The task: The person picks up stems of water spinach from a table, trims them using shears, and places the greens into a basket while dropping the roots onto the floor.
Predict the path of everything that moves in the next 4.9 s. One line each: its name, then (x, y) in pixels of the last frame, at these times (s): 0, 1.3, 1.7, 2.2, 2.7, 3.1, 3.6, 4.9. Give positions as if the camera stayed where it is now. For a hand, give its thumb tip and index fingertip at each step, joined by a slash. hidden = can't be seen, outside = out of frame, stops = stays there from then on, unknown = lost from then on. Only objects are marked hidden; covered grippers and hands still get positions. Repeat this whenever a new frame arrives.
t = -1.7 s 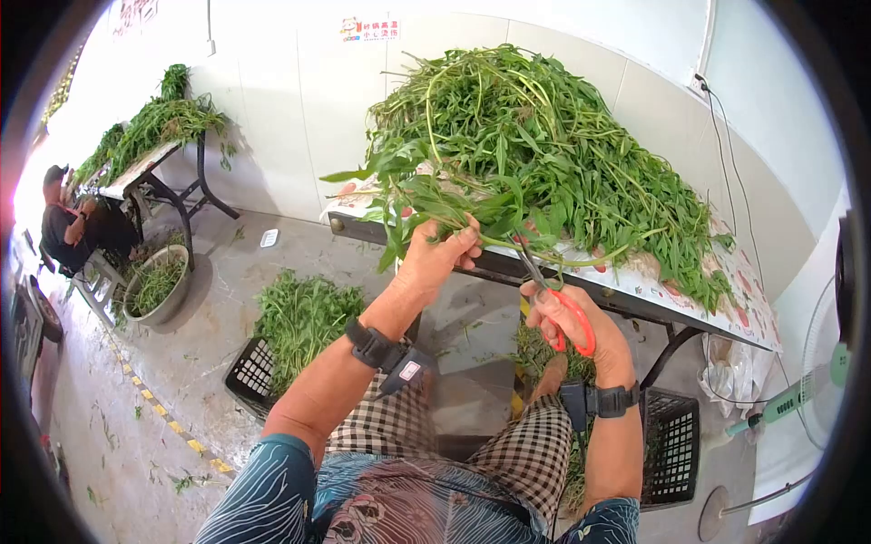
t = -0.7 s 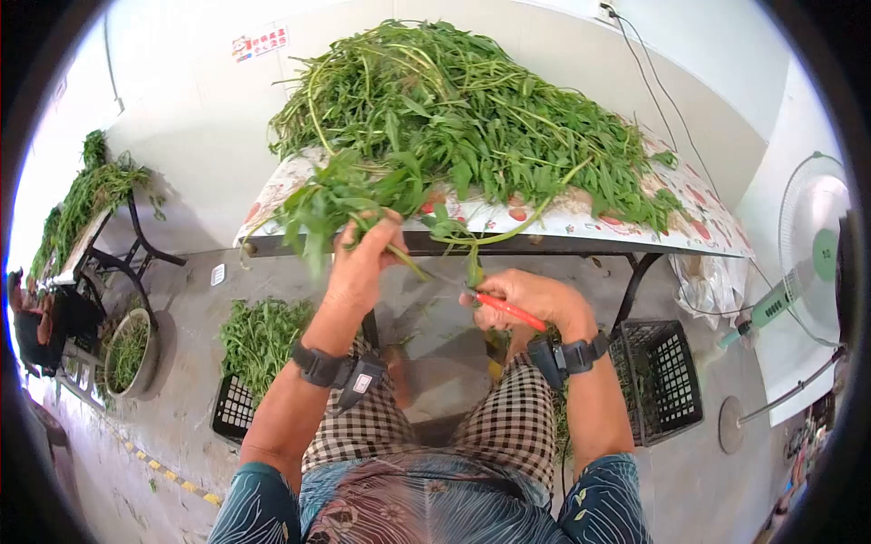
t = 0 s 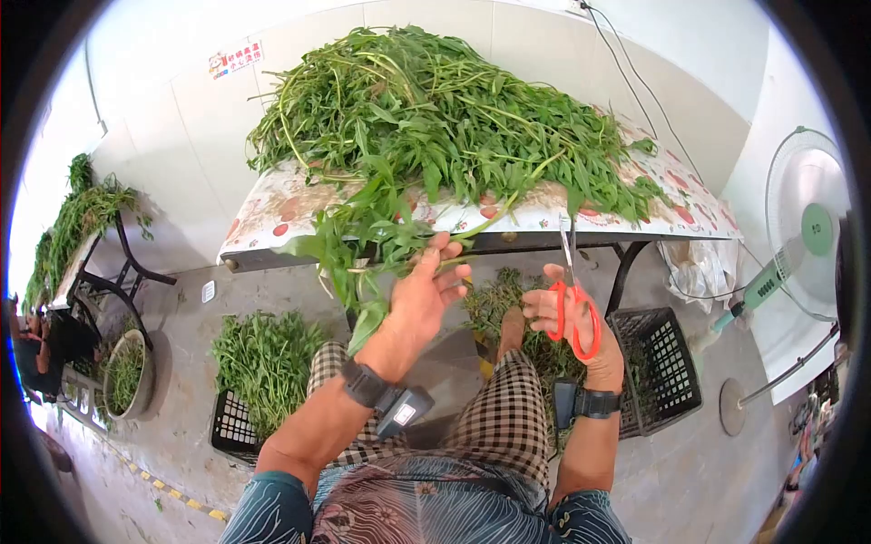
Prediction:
orange-handled shears: (570, 283) (498, 291) (475, 289) (420, 301) (379, 344) (455, 289) (434, 309) (445, 354)
bunch of leafy water spinach tips: (367, 252) (267, 283) (248, 295) (181, 355) (245, 357) (230, 354) (218, 359) (236, 343)
long curved water spinach stem: (483, 227) (418, 275) (404, 276) (383, 340) (344, 347) (395, 318) (372, 324) hidden
left hand: (431, 247)/(443, 237) (323, 267)/(341, 274) (311, 275)/(325, 275) (229, 368)/(248, 381) (328, 358)/(340, 362) (300, 352)/(318, 357) (286, 333)/(300, 324) (296, 335)/(311, 327)
right hand: (588, 290)/(548, 271) (498, 293)/(478, 295) (470, 289)/(452, 299) (404, 301)/(398, 306) (351, 358)/(355, 339) (408, 310)/(417, 268) (400, 326)/(412, 290) (438, 359)/(427, 353)

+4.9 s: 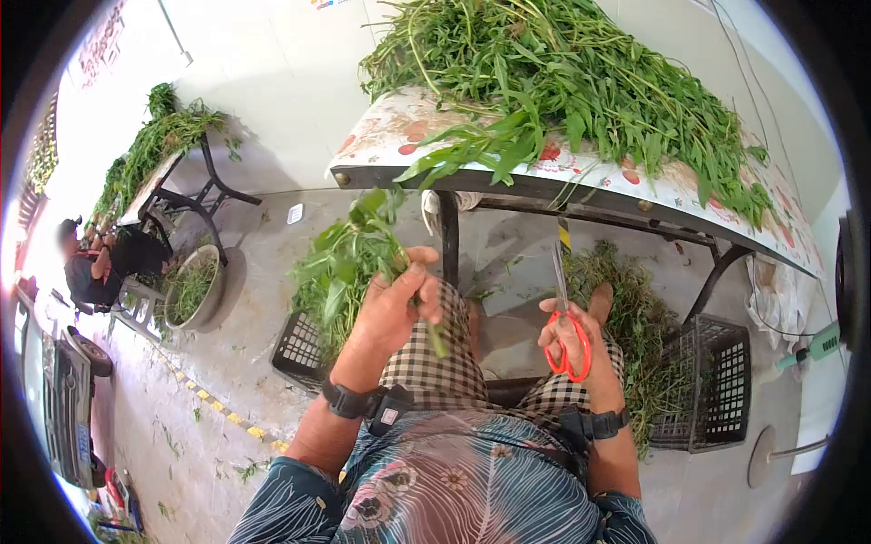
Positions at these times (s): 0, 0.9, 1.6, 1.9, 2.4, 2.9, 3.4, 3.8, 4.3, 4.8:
orange-handled shears: (565, 313) (600, 324) (598, 328) (600, 323) (623, 309) (691, 184) (628, 110) (720, 82) (737, 116) (614, 210)
bunch of leafy water spinach tips: (365, 256) (309, 293) (327, 268) (327, 268) hidden hidden hidden hidden hidden hidden
pale green water spinach sprig: hidden hidden hidden hidden hidden hidden hidden (661, 64) (661, 52) (562, 134)
left hand: (417, 262)/(433, 256) (336, 324)/(336, 315) (334, 312)/(340, 312) (336, 284)/(344, 286) (440, 217)/(452, 217) (552, 138)/(558, 141) (552, 144)/(558, 143) (551, 144)/(557, 143) (553, 139)/(562, 144) (563, 145)/(578, 155)
right hand: (560, 316)/(544, 309) (605, 311)/(593, 309) (603, 317)/(593, 315) (603, 316)/(589, 314) (637, 320)/(604, 308) (670, 187)/(673, 176) (635, 113)/(631, 102) (699, 85)/(705, 70) (716, 111)/(715, 98) (584, 212)/(593, 191)

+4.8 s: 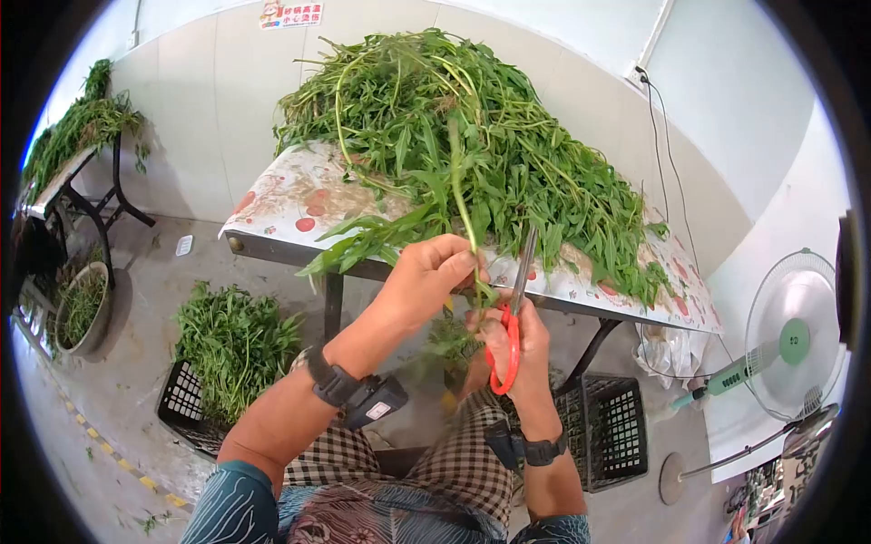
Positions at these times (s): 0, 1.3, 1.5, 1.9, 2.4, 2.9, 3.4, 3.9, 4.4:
orange-handled shears: (512, 316) (577, 353) (614, 265) (566, 235) (612, 261) (590, 267) (589, 176) (619, 182) (641, 164)
pale green water spinach sprig: (471, 238) (443, 340) (433, 304) (420, 307) (428, 307) (427, 299) (448, 237) (453, 247) (451, 246)
small water spinach leaf scrap: hidden hidden hidden hidden (596, 258) (578, 279) hidden hidden hidden
left hand: (471, 253)/(483, 262) (449, 343)/(449, 347) (442, 313)/(442, 316) (426, 313)/(429, 322) (431, 313)/(435, 321) (430, 305)/(436, 317) (453, 244)/(460, 248) (456, 251)/(458, 256) (457, 251)/(458, 259)
right hand: (482, 319)/(491, 294) (560, 354)/(560, 340) (587, 269)/(599, 256) (571, 242)/(571, 228) (603, 276)/(601, 261) (575, 283)/(570, 260) (588, 180)/(592, 165) (608, 189)/(615, 177) (640, 168)/(646, 155)

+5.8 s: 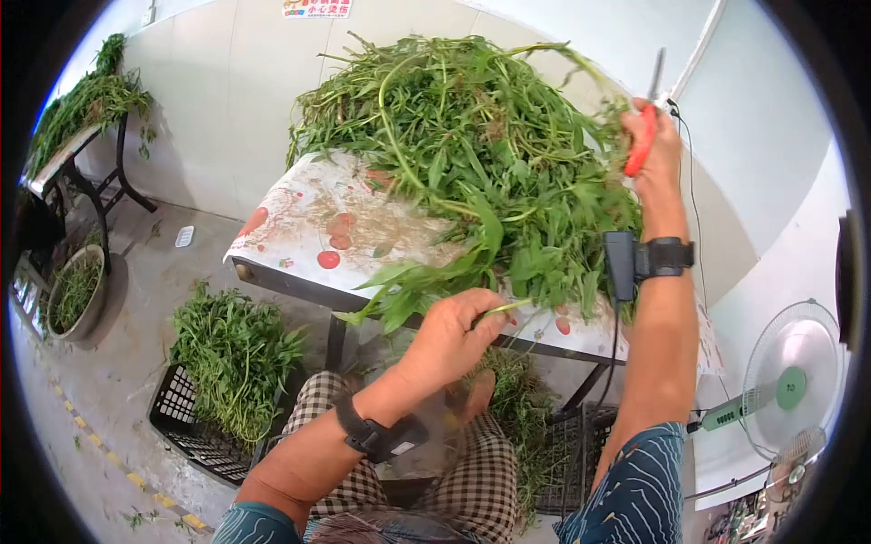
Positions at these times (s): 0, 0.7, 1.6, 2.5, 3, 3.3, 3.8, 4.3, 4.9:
orange-handled shears: (648, 112) (711, 220) (751, 304) (610, 240) (574, 408) (550, 378) (547, 382) (620, 316) (621, 296)
pale green water spinach sprig: (495, 310) (501, 302) (504, 305) (506, 316) (488, 305) (486, 306) (482, 307) (530, 347) (525, 329)
branched water spinach stem with roots: (612, 95) (717, 187) (760, 261) (575, 214) (548, 250) (540, 249) (526, 248) (542, 280) (508, 257)
left hand: (498, 317)/(506, 314) (509, 309)/(507, 316) (510, 318)/(510, 325) (514, 326)/(515, 342) (499, 309)/(503, 320) unknown
right hand: (626, 114)/(634, 104) (690, 214)/(698, 201) (740, 310)/(733, 268) (598, 248)/(581, 227) (579, 423)/(547, 393) (539, 391)/(524, 378) (553, 376)/(527, 372) (606, 324)/(622, 298) (604, 300)/(604, 281)

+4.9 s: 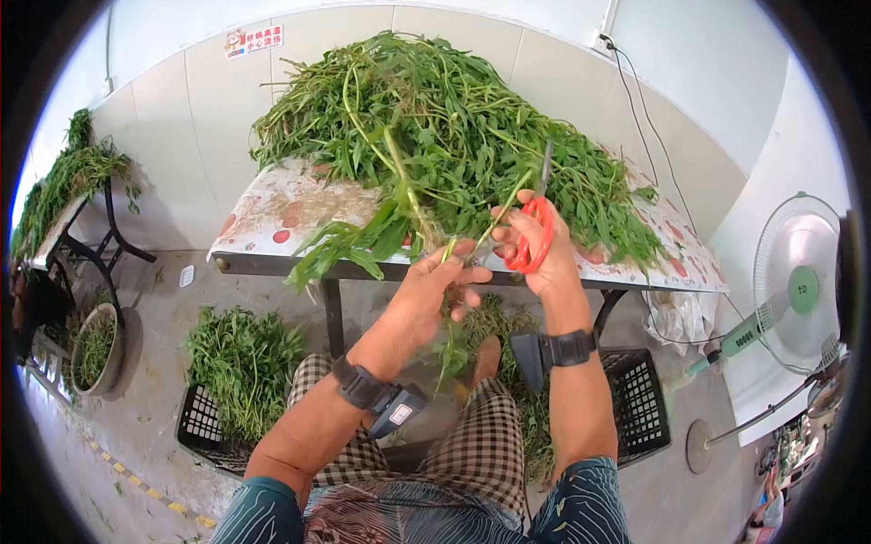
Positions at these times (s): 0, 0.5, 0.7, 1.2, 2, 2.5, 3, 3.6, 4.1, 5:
orange-handled shears: (539, 204) (526, 225) (527, 229) (529, 278) (457, 334) (442, 322) (444, 307) (454, 294) (458, 295) (418, 237)
pale green water spinach sprig: (448, 254) (440, 254) (438, 255) (426, 244) (390, 204) (366, 215) (384, 236) (403, 250) (459, 347) (356, 254)
branched water spinach stem with roots: (410, 193) (386, 204) (382, 205) (371, 201) (369, 173) (364, 169) (365, 177) stops
left hand: (456, 255)/(469, 246) (449, 255)/(468, 255) (457, 257)/(465, 257) (447, 244)/(452, 246) (421, 201)/(419, 212) (395, 215)/(397, 211) (413, 245)/(416, 239) (435, 263)/(437, 255) (452, 339)/(465, 318) (360, 267)/(365, 281)
right hand: (517, 210)/(521, 197) (502, 230)/(506, 210) (519, 226)/(506, 216) (548, 273)/(498, 261) (458, 343)/(424, 327) (449, 320)/(405, 315) (437, 312)/(415, 298) (461, 290)/(424, 295) (456, 293)/(432, 298) (428, 248)/(424, 224)

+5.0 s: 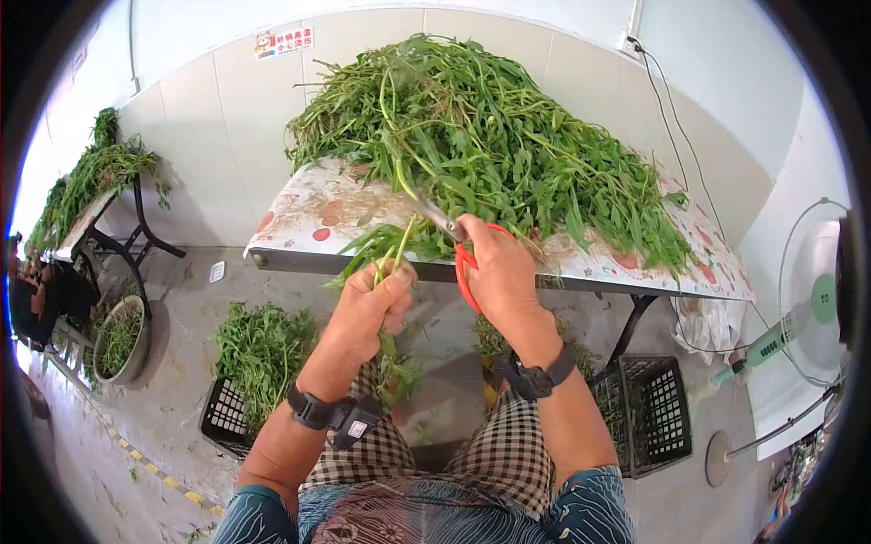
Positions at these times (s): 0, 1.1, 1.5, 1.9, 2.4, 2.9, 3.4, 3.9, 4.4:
orange-handled shears: (460, 238) (715, 103) (694, 157) (700, 201) (675, 264) (648, 299) (582, 333) (547, 374) (528, 369)
pale green water spinach sprig: (400, 253) (356, 248) (285, 226) (257, 223) (314, 254) (279, 282) (229, 305) (341, 261) (361, 319)
branched water spinach stem with roots: (407, 184) (665, 22) (625, 71) (620, 133) (608, 223) (603, 233) (537, 242) (462, 320) (452, 335)
left hand: (404, 266)/(408, 280) (362, 258)/(373, 269) (294, 227)/(308, 235) (272, 209)/(289, 214) (342, 236)/(362, 240) (294, 269)/(310, 277) (248, 308)/(270, 312) (357, 277)/(381, 259) (378, 326)/(394, 328)
right hand: (470, 249)/(466, 225) (687, 91)/(692, 78) (670, 161)/(669, 128) (676, 215)/(671, 174) (650, 272)/(650, 236) (649, 306)/(626, 292) (593, 336)/(569, 345) (558, 379)/(531, 374) (511, 381)/(509, 363)

